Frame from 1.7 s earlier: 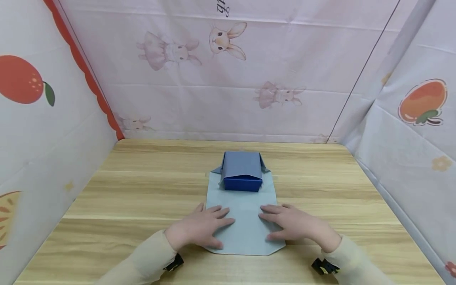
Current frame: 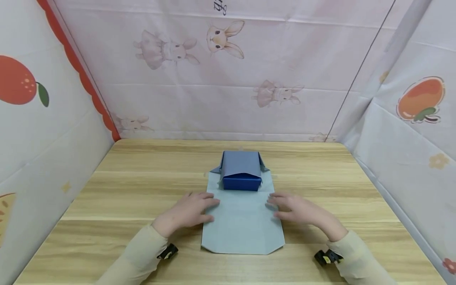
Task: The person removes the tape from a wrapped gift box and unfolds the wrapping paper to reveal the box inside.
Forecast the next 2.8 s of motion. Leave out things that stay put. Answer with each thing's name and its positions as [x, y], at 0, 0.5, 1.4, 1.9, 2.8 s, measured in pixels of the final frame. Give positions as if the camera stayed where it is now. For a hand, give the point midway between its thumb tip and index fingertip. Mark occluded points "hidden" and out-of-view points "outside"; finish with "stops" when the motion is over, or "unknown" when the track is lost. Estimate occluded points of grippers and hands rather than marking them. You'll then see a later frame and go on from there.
left hand: [214, 209] [221, 189] [223, 152] [220, 140] [221, 158]
right hand: [267, 207] [260, 188] [255, 149] [256, 144] [253, 157]

